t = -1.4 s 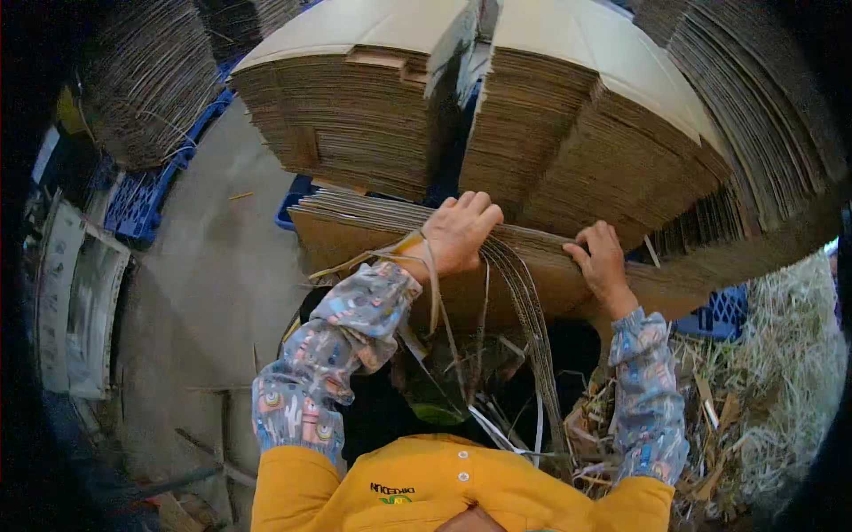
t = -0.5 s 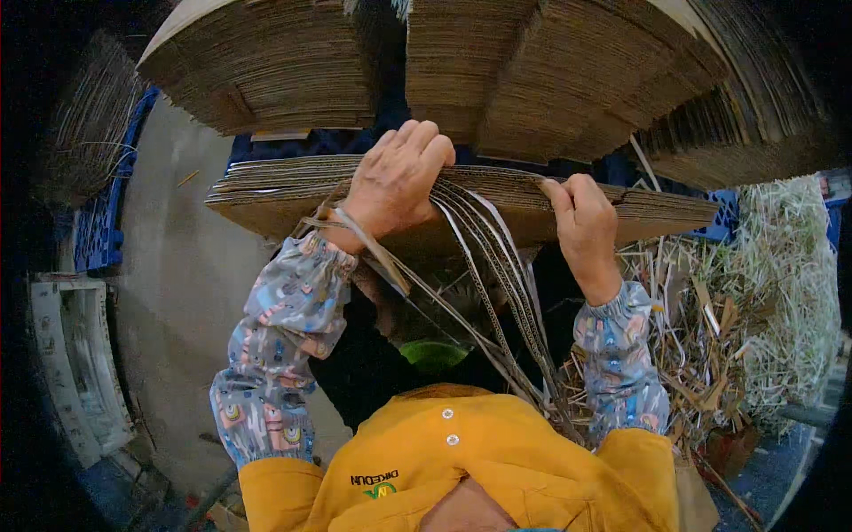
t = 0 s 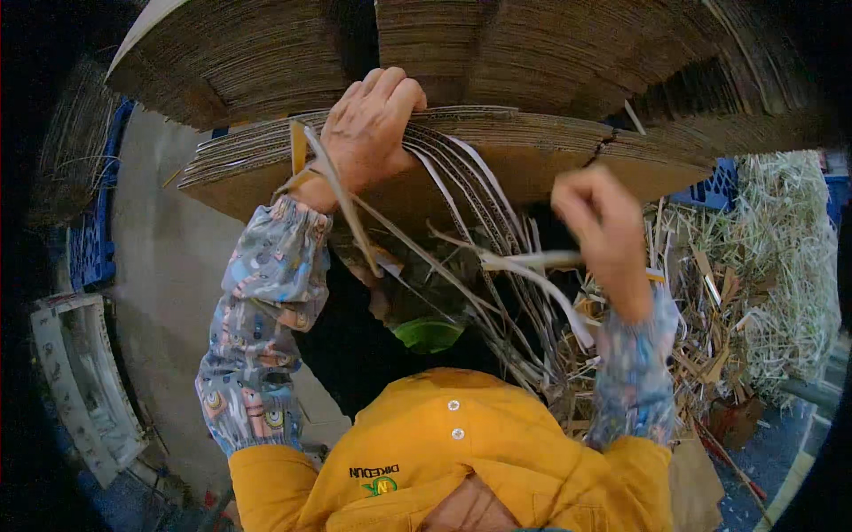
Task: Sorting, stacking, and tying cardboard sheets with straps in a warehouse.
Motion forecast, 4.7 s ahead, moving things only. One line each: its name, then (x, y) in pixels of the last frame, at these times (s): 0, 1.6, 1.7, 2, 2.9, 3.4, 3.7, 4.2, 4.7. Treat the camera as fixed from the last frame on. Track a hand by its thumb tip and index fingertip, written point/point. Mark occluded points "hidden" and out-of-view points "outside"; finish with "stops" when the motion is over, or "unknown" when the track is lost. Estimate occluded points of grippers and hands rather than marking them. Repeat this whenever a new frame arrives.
bundle of brown cardboard sheets: (459, 160) (378, 161) (373, 161) (442, 165) (440, 177) (436, 174) (406, 180) (394, 172) (413, 198)
bunch of long cardboard trim strips: (469, 186) (473, 191) (479, 196) (461, 218) (406, 311) (384, 320) (328, 332) (250, 268) (251, 260)
left hand: (408, 136)/(413, 104) (437, 162)/(435, 133) (438, 160)/(435, 134) (433, 157)/(426, 142) (352, 289)/(334, 264) (305, 294)/(302, 291) (255, 300)/(249, 312) (142, 360)/(127, 354) (144, 247)/(136, 227)
right hand: (559, 199)/(562, 193) (466, 140)/(491, 132) (465, 141)/(490, 133) (447, 148)/(478, 155) (569, 106)/(575, 121) (568, 101)/(572, 109) (559, 98)/(564, 106) (567, 80)/(570, 81) (318, 182)/(313, 104)

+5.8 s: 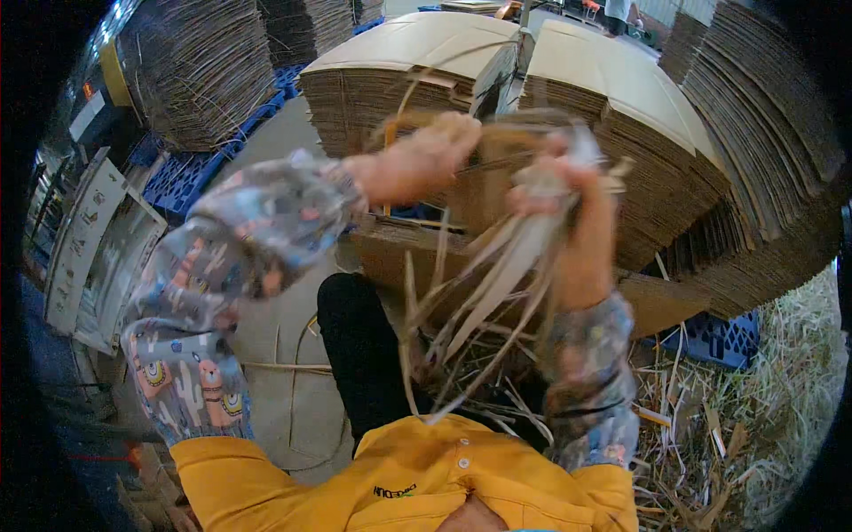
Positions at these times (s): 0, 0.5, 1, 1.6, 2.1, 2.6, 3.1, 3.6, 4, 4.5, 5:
bundle of brown cardboard sheets: (499, 279) (508, 282) (514, 285) (507, 290) (497, 287) (496, 289) (486, 289) (477, 285) (481, 285) (490, 287) (473, 266)
bunch of long cardboard trim strips: (526, 226) (742, 360) hidden hidden hidden hidden hidden hidden hidden hidden hidden
small brown cardboard offcut: hidden hidden hidden hidden hidden hidden (400, 222) (364, 218) (352, 217) (302, 167) (571, 164)
left hand: (455, 166)/(484, 137) (360, 238)/(366, 211) (403, 229)/(403, 222) (401, 226)/(393, 226) (395, 221)/(388, 221) (410, 226)/(405, 225) (394, 205)/(390, 210) (351, 198)/(351, 194) (339, 198)/(334, 201) (273, 142)/(272, 148) (592, 170)/(590, 163)
right hand: (572, 167)/(556, 145) (828, 381)/(828, 375) (694, 349)/(696, 350) (551, 268)/(562, 267) (563, 267)/(568, 267) (570, 261)/(571, 260) (571, 258)/(572, 256) (575, 259)/(577, 256) (577, 260)/(578, 255) (579, 260)/(581, 258) (587, 233)/(605, 210)

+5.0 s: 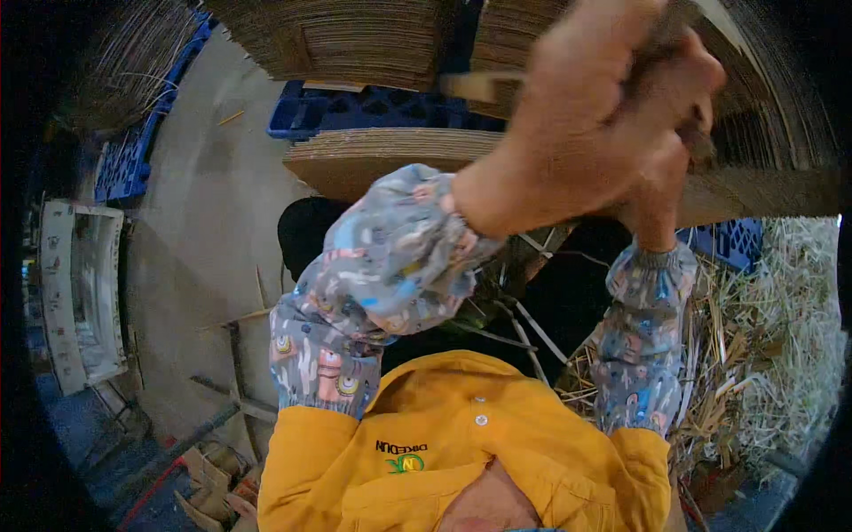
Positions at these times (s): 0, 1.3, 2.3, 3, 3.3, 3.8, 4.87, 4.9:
bundle of brown cardboard sheets: (459, 153) (500, 158) (482, 160) (498, 161) (506, 155) (506, 161) (520, 195) (522, 192)
left hand: (712, 67)/(700, 49) (417, 118)/(424, 80) (441, 114)/(430, 82) (444, 127)/(433, 80) (452, 129)/(435, 80) (456, 125)/(438, 78) (437, 155)/(425, 107) (436, 150)/(425, 103)
right hand: (617, 121)/(638, 93) (568, 175)/(570, 149) (564, 170)/(565, 158) (549, 175)/(557, 173) (554, 173)/(560, 170) (639, 180)/(647, 187) (648, 181)/(661, 194) (649, 178)/(663, 190)

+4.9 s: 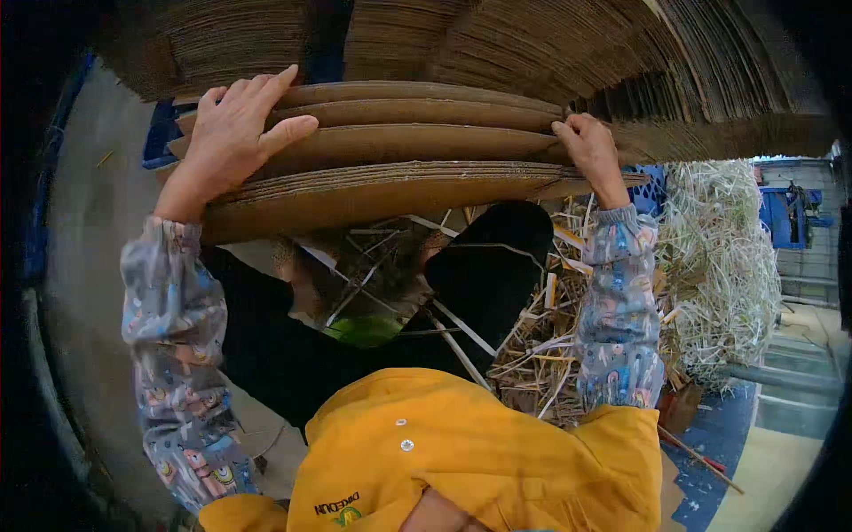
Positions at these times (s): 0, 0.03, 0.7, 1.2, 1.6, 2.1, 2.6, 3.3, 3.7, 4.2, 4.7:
bundle of brown cardboard sheets: (406, 157) (408, 153) (413, 141) (412, 134) (404, 137) (418, 129) (428, 133) (422, 130) (417, 127) (426, 120) (423, 135)
left hand: (299, 122)/(285, 69) (298, 116)/(286, 64) (301, 59)/(298, 34) (305, 41)/(297, 15) (300, 39)/(294, 15) (318, 22)/(304, 8) (322, 44)/(308, 22) (317, 32)/(295, 36) (324, 31)/(298, 44) (330, 16)/(304, 18) (289, 59)/(282, 58)
right hand: (553, 124)/(568, 138) (555, 121)/(570, 133) (547, 131)/(561, 144) (543, 138)/(556, 151) (545, 145)/(558, 157) (663, 155)/(653, 159) (565, 82)/(565, 84) (537, 73)/(544, 99) (522, 103)/(533, 110) (654, 131)/(638, 130) (532, 149)/(549, 124)

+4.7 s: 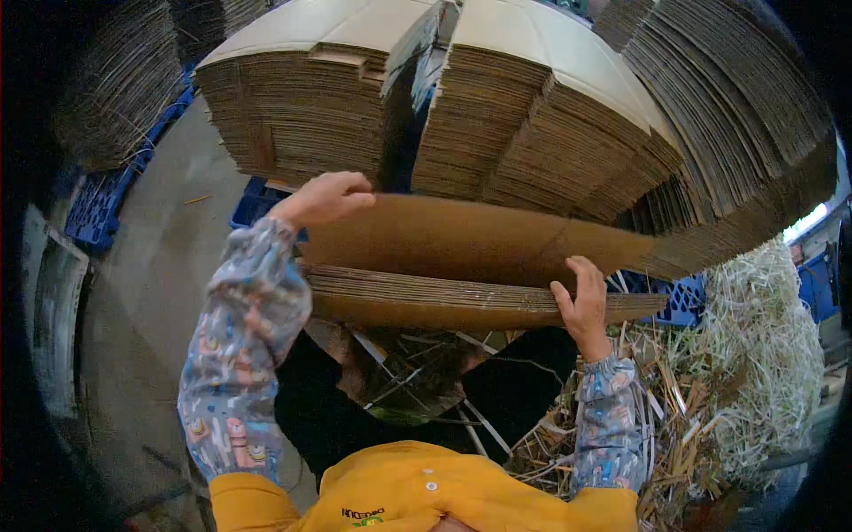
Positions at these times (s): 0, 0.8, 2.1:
bundle of brown cardboard sheets: (466, 273) (438, 272) (470, 275)
left hand: (367, 196)/(362, 191) (290, 218)/(299, 206) (493, 287)/(504, 244)
right hand: (554, 285)/(571, 261) (564, 249)/(567, 238) (570, 241)/(567, 232)

